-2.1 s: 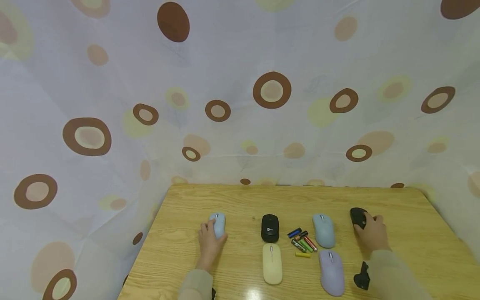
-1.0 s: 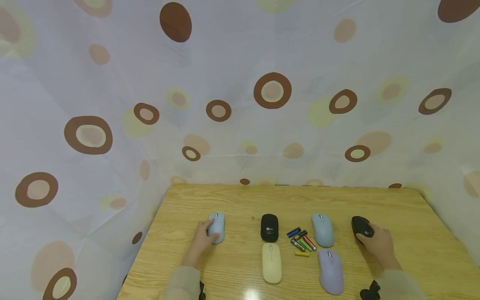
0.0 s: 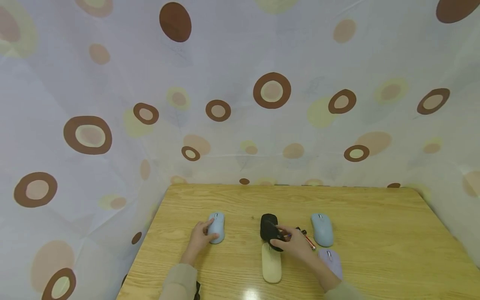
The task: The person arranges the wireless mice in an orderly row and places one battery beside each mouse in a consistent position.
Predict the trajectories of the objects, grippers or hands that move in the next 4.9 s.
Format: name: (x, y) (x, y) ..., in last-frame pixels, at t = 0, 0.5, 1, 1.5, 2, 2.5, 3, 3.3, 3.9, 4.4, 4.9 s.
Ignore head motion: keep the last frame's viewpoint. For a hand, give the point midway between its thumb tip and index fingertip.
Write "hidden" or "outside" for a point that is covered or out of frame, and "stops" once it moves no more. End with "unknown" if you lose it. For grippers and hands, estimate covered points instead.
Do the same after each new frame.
black wireless mouse: (273, 236) (246, 249) (236, 258) (235, 261) (236, 261) (236, 261) (236, 261) (236, 261) (237, 261) (236, 261) (220, 261)
left hand: (223, 224) (222, 224) (223, 224) (223, 224) (223, 223) (223, 224) (223, 223) (219, 224) (240, 252) (240, 254) (227, 253)
right hand: (277, 229) (251, 245) (242, 255) (239, 258) (244, 249) (271, 250) stops

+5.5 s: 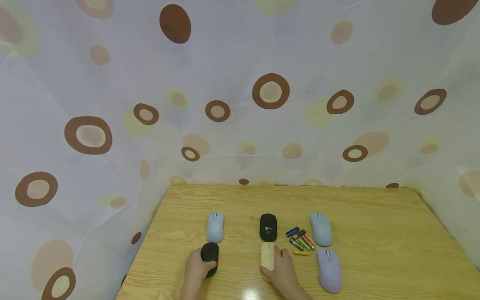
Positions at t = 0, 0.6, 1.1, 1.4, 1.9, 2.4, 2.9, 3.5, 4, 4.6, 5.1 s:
yellow battery: (301, 253) (301, 253) hidden hidden hidden hidden (310, 226) (337, 220) (336, 232) stops
right hand: (272, 253) (273, 252) (286, 244) (294, 249) (295, 249) (294, 253) (309, 223) (338, 217) (339, 226) (336, 227) (336, 223)

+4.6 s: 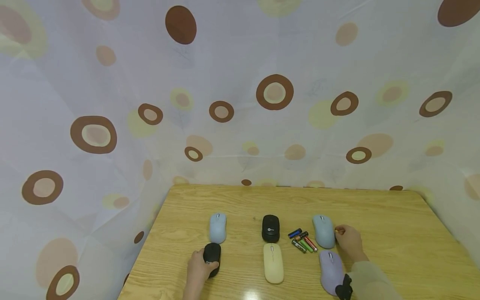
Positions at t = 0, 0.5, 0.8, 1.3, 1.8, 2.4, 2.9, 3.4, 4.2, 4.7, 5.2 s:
black and green batteries: (299, 247) (299, 247) (299, 247) (299, 247) (299, 247) (295, 246) (290, 229) (284, 225) stops
right hand: (339, 229) (339, 224) (331, 214) (299, 233) (298, 241) (297, 242) (293, 224) (287, 217) stops

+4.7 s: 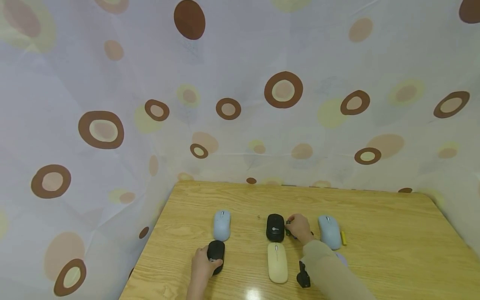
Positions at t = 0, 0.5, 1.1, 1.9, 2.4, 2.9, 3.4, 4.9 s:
pair of blue batteries: hidden hidden hidden (298, 234) (298, 226) (291, 219) (265, 217) (238, 229)
right hand: (291, 220) (293, 217) (298, 228) (298, 233) (297, 225) (293, 208) (269, 212) (244, 227)

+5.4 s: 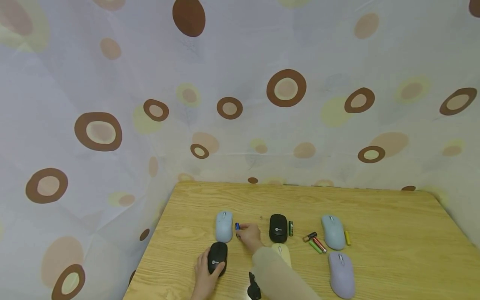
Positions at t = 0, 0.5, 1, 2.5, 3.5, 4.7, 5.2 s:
light green battery: (315, 247) (315, 247) (315, 247) hidden hidden (334, 232) (353, 253)
right hand: (244, 226) (242, 228) (242, 229) (307, 230) (315, 242) (334, 229) (356, 249)

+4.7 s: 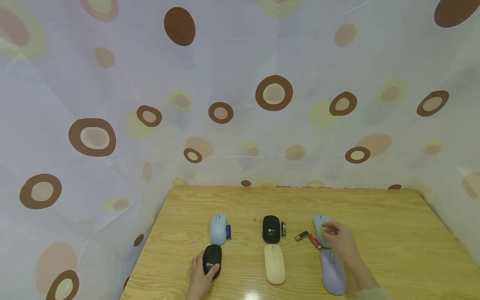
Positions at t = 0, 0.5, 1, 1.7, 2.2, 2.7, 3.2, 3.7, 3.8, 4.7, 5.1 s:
light green battery: (324, 230) (343, 250) (347, 268) (347, 269) (347, 270) (347, 273) hidden hidden hidden hidden hidden
pair of red batteries: (314, 242) (314, 242) (314, 242) (314, 242) (314, 242) (314, 242) (314, 242) (312, 240) (312, 240) (309, 238) (299, 243)
right hand: (324, 227) (346, 246) (347, 263) (347, 264) (347, 263) (343, 232) (317, 227) unknown

